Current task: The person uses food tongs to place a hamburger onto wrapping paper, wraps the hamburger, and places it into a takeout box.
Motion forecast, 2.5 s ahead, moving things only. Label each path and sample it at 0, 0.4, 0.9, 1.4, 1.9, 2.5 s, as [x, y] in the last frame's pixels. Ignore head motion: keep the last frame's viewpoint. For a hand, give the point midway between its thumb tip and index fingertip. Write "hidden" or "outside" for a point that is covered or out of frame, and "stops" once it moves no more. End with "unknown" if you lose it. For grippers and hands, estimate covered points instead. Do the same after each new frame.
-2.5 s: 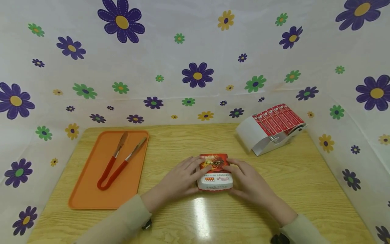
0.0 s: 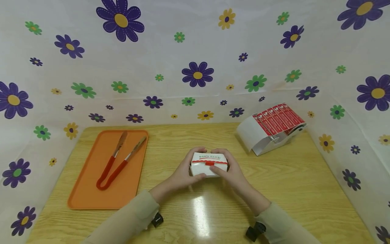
left hand: [207, 159] [205, 157] [207, 163] [207, 163] [206, 165] [202, 171]
right hand: [211, 158] [211, 158] [212, 156] [212, 156] [213, 158] [211, 170]

